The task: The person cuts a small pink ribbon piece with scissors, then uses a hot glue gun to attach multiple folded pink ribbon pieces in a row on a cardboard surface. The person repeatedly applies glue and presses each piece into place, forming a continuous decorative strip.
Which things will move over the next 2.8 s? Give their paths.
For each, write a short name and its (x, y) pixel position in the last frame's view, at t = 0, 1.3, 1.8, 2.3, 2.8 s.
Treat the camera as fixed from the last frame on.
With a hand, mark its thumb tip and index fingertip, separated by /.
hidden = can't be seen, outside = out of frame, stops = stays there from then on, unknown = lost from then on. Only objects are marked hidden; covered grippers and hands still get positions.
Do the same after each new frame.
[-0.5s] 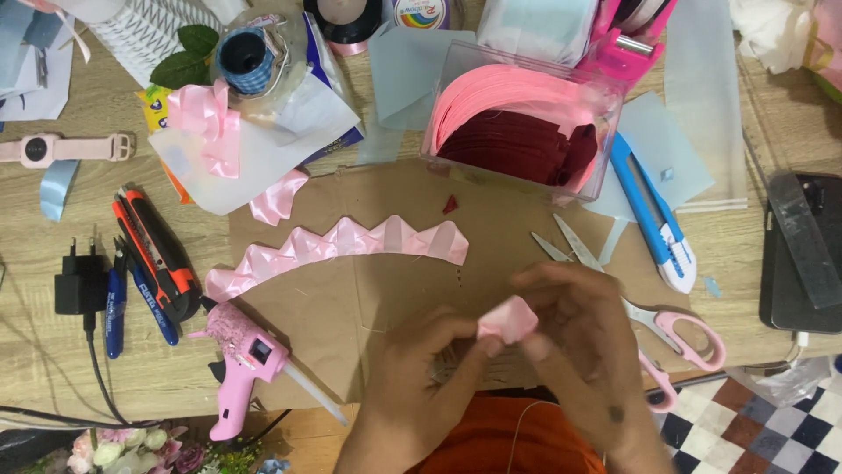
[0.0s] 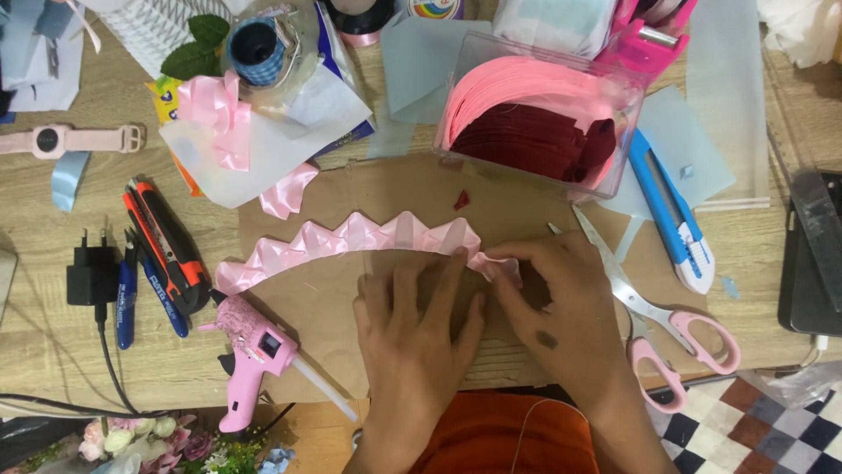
folded pink ribbon piece: (499, 269) (495, 250) (497, 258) (499, 266) (460, 263)
left hand: (472, 287)/(464, 251) (476, 294)/(457, 253) (474, 330)/(466, 329) (479, 381)/(467, 382) (338, 399)/(331, 391)
right hand: (491, 268)/(484, 259) (498, 262)/(486, 257) (493, 265)/(487, 256) (475, 266)/(479, 257) (443, 253)/(449, 254)

